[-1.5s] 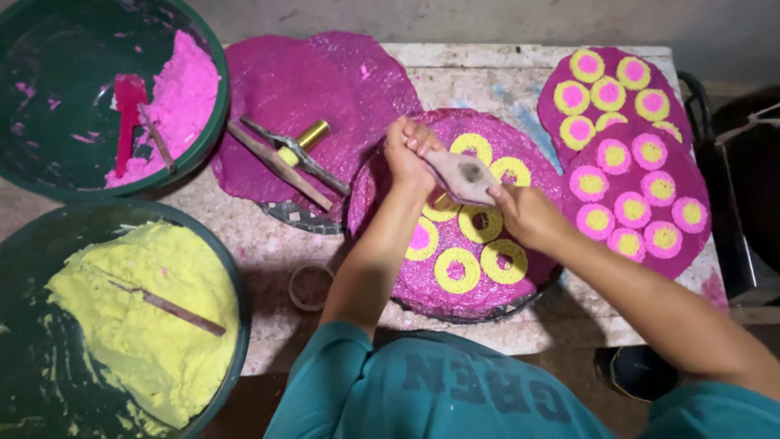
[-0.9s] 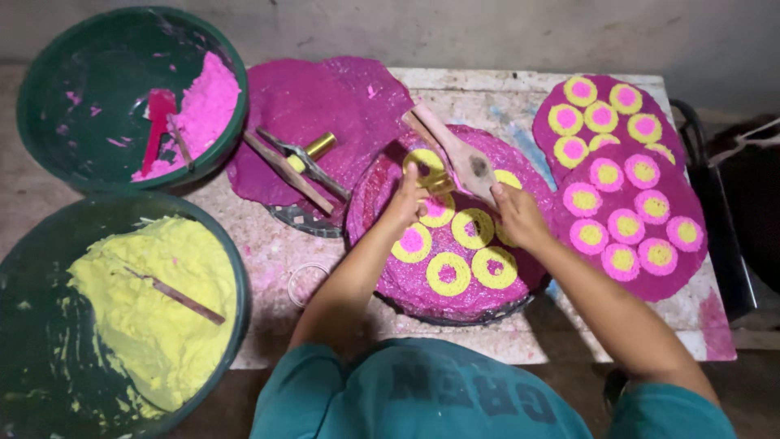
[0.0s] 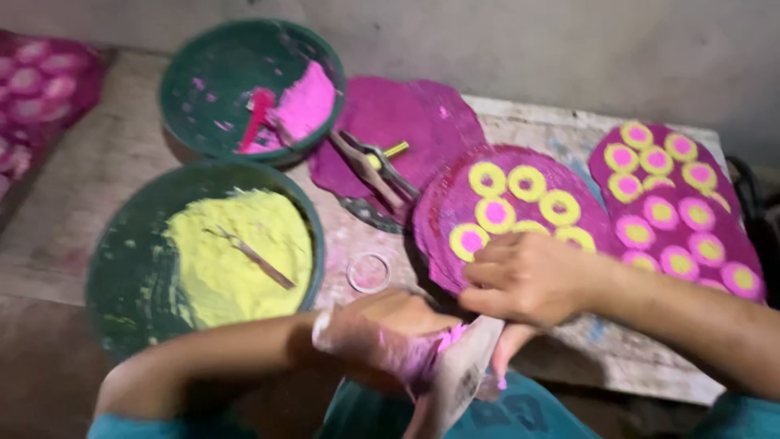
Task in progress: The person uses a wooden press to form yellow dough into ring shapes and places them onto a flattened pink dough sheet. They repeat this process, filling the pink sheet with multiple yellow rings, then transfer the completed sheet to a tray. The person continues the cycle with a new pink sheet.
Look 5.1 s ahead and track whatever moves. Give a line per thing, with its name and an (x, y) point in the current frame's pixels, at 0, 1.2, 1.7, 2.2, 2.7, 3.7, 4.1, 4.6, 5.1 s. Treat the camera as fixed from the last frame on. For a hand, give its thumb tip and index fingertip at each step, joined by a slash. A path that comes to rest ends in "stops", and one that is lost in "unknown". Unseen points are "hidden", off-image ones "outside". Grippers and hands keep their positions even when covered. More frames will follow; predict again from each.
wooden press with pink dough: (439, 360) (160, 107) (170, 109) (135, 103) (172, 174) (134, 174) (134, 177) (183, 205) (164, 232)
knife smeared with pink dough: (280, 129) hidden hidden (279, 124) (228, 146) (206, 191) (235, 182) (265, 198) (238, 220)
left hand: (431, 395)/(462, 349) (191, 124)/(182, 115) (194, 114)/(168, 103) (163, 110)/(144, 103) (191, 185)/(184, 169) (161, 195)/(137, 178) (165, 200)/(144, 178) (187, 214)/(155, 182) (189, 241)/(184, 204)
right hand: (505, 372)/(494, 300) (271, 133)/(261, 105) (298, 128)/(301, 129) (283, 122)/(271, 117) (243, 133)/(220, 135) (248, 226)/(200, 193) (252, 211)/(223, 183) (261, 198)/(250, 184) (259, 221)/(227, 203)

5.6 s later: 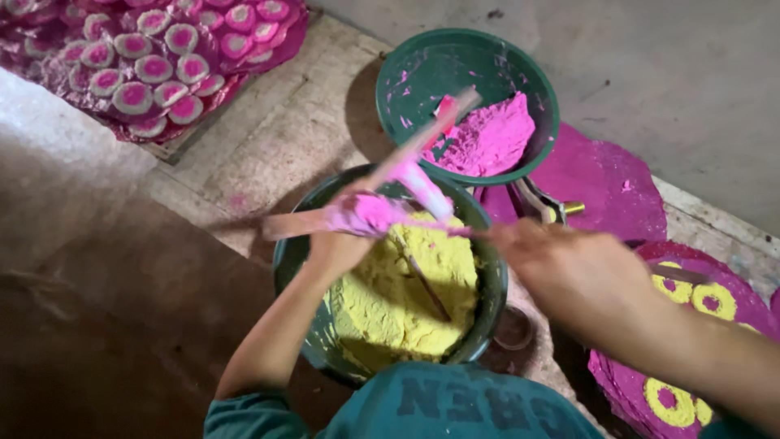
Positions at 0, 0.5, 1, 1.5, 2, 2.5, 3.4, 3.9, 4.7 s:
wooden press with pink dough: (375, 200) (374, 178) (377, 154) (365, 151) (470, 195) (524, 349) outside outside (776, 354)
knife smeared with pink dough: (457, 230) (443, 223) (435, 211) (454, 190) (484, 171) (513, 153) stops
pink sheet with yellow rings: (685, 348) (685, 348) (685, 348) (685, 348) (685, 348) (685, 348) (689, 357) (702, 366) (760, 342)
round tray stacked with pink sheets: (682, 348) (682, 348) (682, 348) (682, 348) (682, 348) (682, 348) (673, 359) (688, 368) (763, 336)
left hand: (385, 219)/(379, 196) (387, 203)/(382, 172) (376, 163)/(366, 137) (370, 161)/(356, 122) (436, 261)/(451, 250) (521, 381)/(543, 344) (591, 366)/(571, 318) (608, 295)/(619, 265) (706, 265)/(741, 246)
right hand: (526, 265)/(504, 235) (464, 257)/(445, 228) (450, 231)/(436, 204) (490, 199)/(464, 177) (565, 159)/(533, 100) (587, 412)/(588, 390) outside outside outside/(779, 421)

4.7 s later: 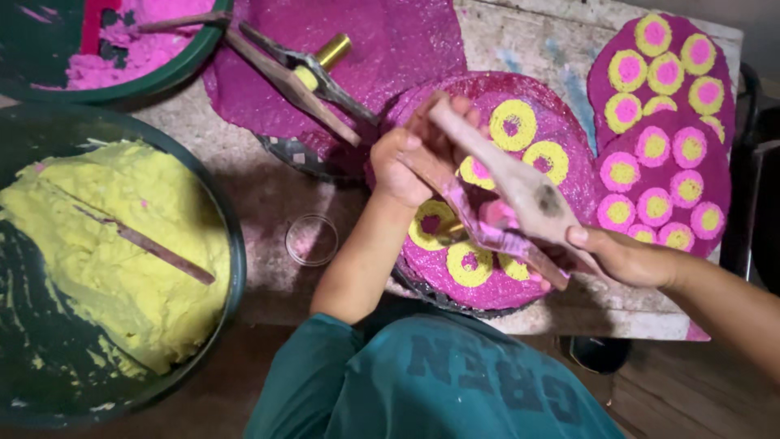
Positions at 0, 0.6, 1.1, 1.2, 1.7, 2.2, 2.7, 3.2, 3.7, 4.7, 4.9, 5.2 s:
wooden press with pink dough: (512, 205) (502, 204) (483, 212) (489, 207) (543, 246) (557, 244) (567, 211) (544, 196) (609, 257) (646, 206) (632, 190) (637, 152)
left hand: (411, 141)/(446, 95) (403, 146)/(420, 115) (378, 131)/(399, 126) (382, 128)/(404, 121) (452, 157)/(479, 148) (469, 144)/(490, 148) (490, 107)/(508, 112) (474, 97)/(491, 107) (539, 147)/(552, 156) (571, 88)/(584, 112) (557, 84)/(571, 107) (566, 43)/(582, 66)
right hand: (576, 233)/(542, 245) (563, 222)/(534, 240) (531, 227)/(514, 268) (535, 223)/(522, 257) (604, 265)/(559, 291) (585, 263)/(557, 294) (607, 237)/(575, 262) (571, 223)/(558, 249) (633, 277)/(605, 304) (662, 233)/(637, 265) (648, 217)/(629, 252) (652, 185)/(628, 218)

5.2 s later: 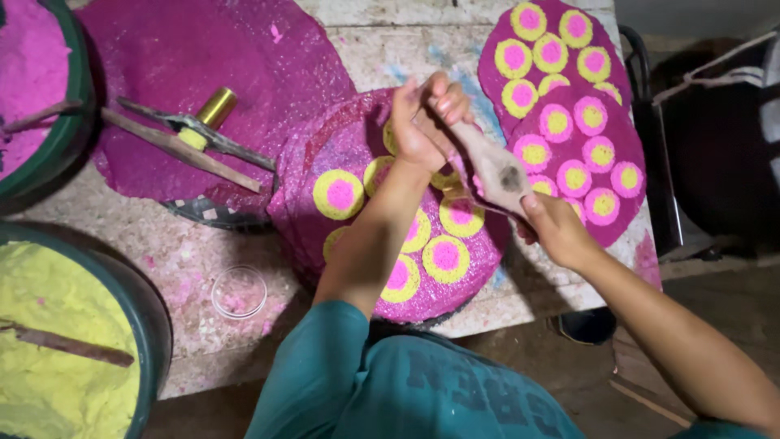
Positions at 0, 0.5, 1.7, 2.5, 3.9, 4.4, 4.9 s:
wooden press with pink dough: (494, 174) (467, 142) (399, 112) (178, 52) (212, 54) stops
pink sheet with yellow rings: (400, 213) (400, 213) (400, 213) (400, 213) (381, 224) (374, 210) (379, 203)
left hand: (412, 78)/(434, 97) (381, 53)/(403, 72) (277, 7)/(321, 31) (234, 306)/(239, 293) (289, 231)/(270, 209) (276, 236)/(275, 210) (314, 208)/(311, 174)
right hand: (529, 192)/(522, 223) (501, 158)/(501, 183) (433, 128)/(428, 138) (204, 93)/(212, 73) (485, 208)/(491, 210) (462, 212)/(481, 201) (502, 182)/(502, 180)

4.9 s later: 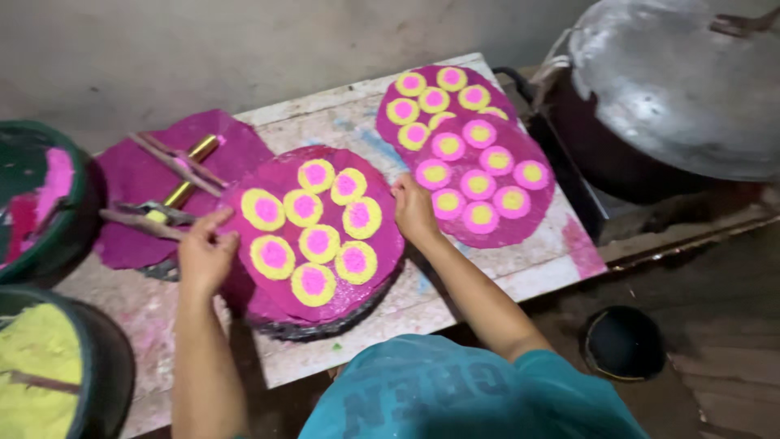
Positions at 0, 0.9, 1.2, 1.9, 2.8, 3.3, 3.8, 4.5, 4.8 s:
wooden press with yellow dough: (156, 219) (156, 219) (156, 219) (156, 219) (314, 149) (288, 244) (263, 232) (253, 237) (273, 220)
pink sheet with yellow rings: (317, 234) (519, 221) (506, 231) stops
white plastic ring mold: (205, 335) (205, 335) (205, 335) (205, 335) (243, 260) (225, 249) stops
left hand: (236, 234)/(230, 210) (454, 196)/(453, 166) (389, 224)/(385, 197) (155, 378)/(141, 362) (228, 254)/(223, 253) (159, 209)/(194, 196) (150, 230)/(178, 227) (136, 227)/(165, 232) (173, 219)/(192, 221)
right hand: (398, 188)/(399, 187) (618, 249)/(627, 242) (520, 220)/(514, 208) (168, 238)/(151, 220) (320, 210)/(319, 186) (322, 228)/(329, 263) (269, 217)/(303, 238) (261, 224)/(285, 235) (277, 207)/(305, 212)

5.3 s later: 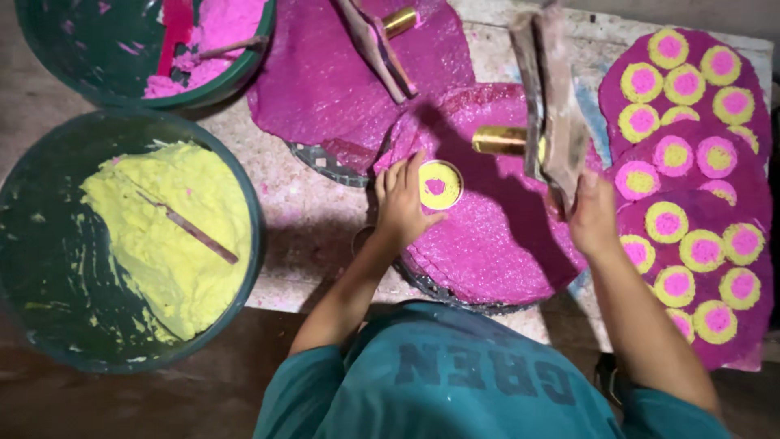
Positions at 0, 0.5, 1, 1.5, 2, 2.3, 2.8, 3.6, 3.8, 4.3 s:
wooden press with yellow dough: (548, 128) (635, 188) (645, 204) (618, 230) (591, 197) (583, 196) (506, 338) outside (112, 390) outside
white plastic ring mold: (438, 185) (475, 140) (433, 165) (353, 131) (192, 178) (369, 158) (424, 188) stops
knife smeared with yellow dough: (191, 229) (191, 229) (191, 229) (191, 229) (191, 229) (191, 229) (191, 229) (191, 229) (191, 229) (172, 222)
left hand: (446, 216)/(419, 152) (464, 158)/(452, 94) (377, 208)/(368, 181) (334, 150)/(326, 138) (203, 201)/(196, 206) (371, 205)/(369, 199) (506, 356)/(539, 316) (285, 401)/(292, 379) (201, 393)/(200, 369) outside
right hand: (594, 173)/(552, 190) (648, 245)/(595, 230) (654, 256)/(606, 241) (631, 269)/(585, 260) (610, 237)/(566, 232) (604, 236)/(564, 239) (570, 376)/(576, 334) outside (180, 334)/(163, 334) (138, 250)/(145, 232)

